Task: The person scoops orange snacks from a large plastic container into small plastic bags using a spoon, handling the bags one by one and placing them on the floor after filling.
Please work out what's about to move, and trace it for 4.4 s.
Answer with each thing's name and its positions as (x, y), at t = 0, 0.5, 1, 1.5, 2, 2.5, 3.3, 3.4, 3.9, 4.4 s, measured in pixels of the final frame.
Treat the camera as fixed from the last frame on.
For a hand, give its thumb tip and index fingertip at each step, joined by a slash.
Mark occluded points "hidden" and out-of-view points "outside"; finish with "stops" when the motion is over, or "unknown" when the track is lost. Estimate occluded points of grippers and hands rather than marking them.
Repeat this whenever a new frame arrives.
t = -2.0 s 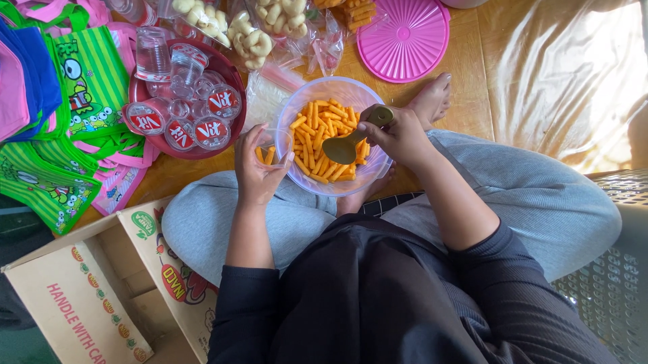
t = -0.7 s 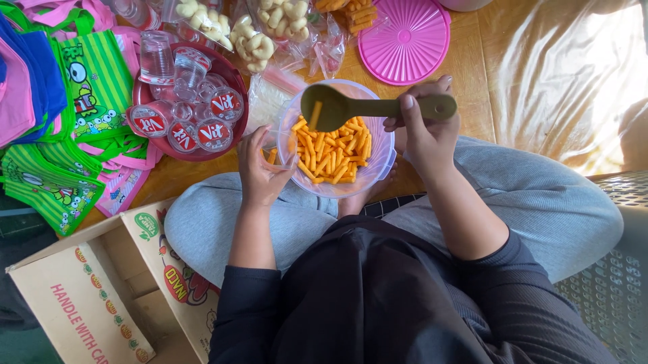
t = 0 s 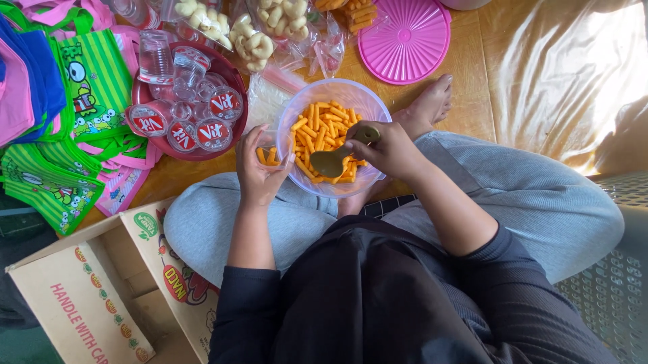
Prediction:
olive green plastic spoon: (344, 151) (345, 141) (350, 130) (351, 173) (370, 124) (342, 103) stops
large clear plastic container of orange snacks: (335, 138) (335, 138) (335, 138) (335, 138) (354, 83) (353, 77) stops
small clear bag with orange snacks: (269, 151) (265, 150) (269, 150) (241, 148) (188, 163) (191, 162) (182, 162) (180, 161) (185, 157) (187, 159)
bunch of small zip bags with red strips: hidden hidden hidden hidden hidden hidden (271, 110) (271, 110) (260, 129) (307, 189)
left hand: (296, 156)/(267, 124) (291, 151)/(261, 123) (296, 154)/(265, 122) (264, 145)/(227, 124) (204, 152)/(161, 144) (206, 152)/(168, 145) (198, 152)/(167, 141) (195, 152)/(165, 142) (195, 146)/(173, 137) (188, 144)/(172, 138)
right hand: (347, 143)/(349, 139) (370, 110)/(368, 114) (371, 142)/(375, 133) (342, 207)/(330, 178) (374, 144)/(358, 111) (267, 158)/(266, 117) (275, 134)/(274, 130) (276, 130)/(274, 125) (267, 128)/(274, 121) (347, 119)/(408, 86)

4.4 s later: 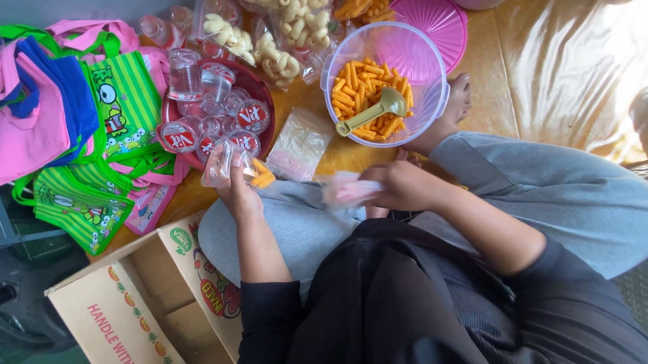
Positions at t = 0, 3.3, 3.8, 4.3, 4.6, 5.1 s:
small clear bag with orange snacks: (236, 167) (300, 116) (269, 86) (292, 98) (279, 107) (263, 119)
flat pack of clear zip bags: (300, 145) (300, 145) (300, 145) (336, 101) (315, 70) (315, 70)
single empty clear zip bag: hidden (547, 66) (547, 66) (547, 66) (547, 66) (478, 55)
left hand: (239, 153)/(221, 149) (317, 108)/(293, 92) (287, 75)/(249, 62) (308, 93)/(283, 76) (298, 106)/(272, 90) (280, 116)/(256, 102)

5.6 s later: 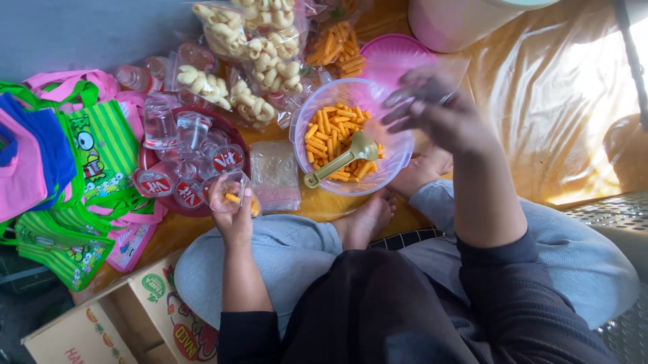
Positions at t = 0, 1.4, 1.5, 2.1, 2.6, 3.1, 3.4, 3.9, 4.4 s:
olive green plastic spoon: (345, 159) (354, 184) (359, 180) (357, 176) (357, 183) (368, 187) stops
small clear bag with orange snacks: (234, 195) (261, 208) (261, 204) (271, 199) (279, 202) (276, 200) stops
left hand: (250, 190)/(223, 178) (256, 214)/(264, 177) (265, 207)/(262, 174) (295, 204)/(268, 174) (307, 207)/(273, 176) (301, 205)/(269, 174) stops
right hand: (415, 112)/(399, 89) (353, 179)/(347, 175) (362, 177)/(357, 171) (367, 162)/(362, 162) (374, 192)/(363, 182) (371, 194)/(371, 185) stops

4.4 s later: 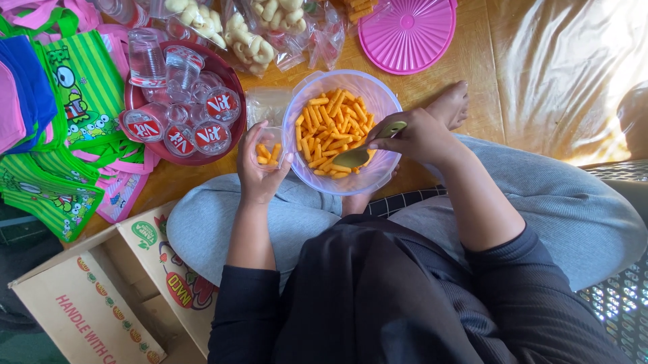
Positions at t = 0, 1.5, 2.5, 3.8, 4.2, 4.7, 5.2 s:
olive green plastic spoon: (368, 147) (348, 131) (357, 124) (348, 135) (341, 148) (365, 125) (338, 151)
right hand: (371, 151)/(371, 141) (368, 122)/(365, 119) (391, 134)/(385, 127) (359, 126)/(359, 125) (346, 149)/(345, 142) (395, 99)/(389, 104) (366, 179)/(359, 165)

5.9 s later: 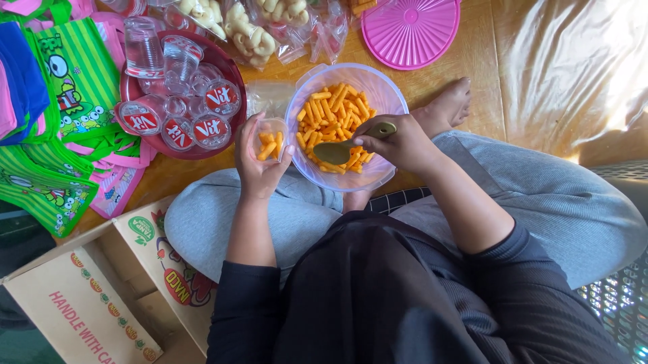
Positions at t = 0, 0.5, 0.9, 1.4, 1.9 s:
olive green plastic spoon: (351, 144) (354, 132) (363, 127) (364, 135) (350, 142)
right hand: (357, 141)/(357, 134) (377, 110)/(373, 112) (385, 134)/(380, 128) (368, 142)/(369, 136) (353, 146)/(353, 139)

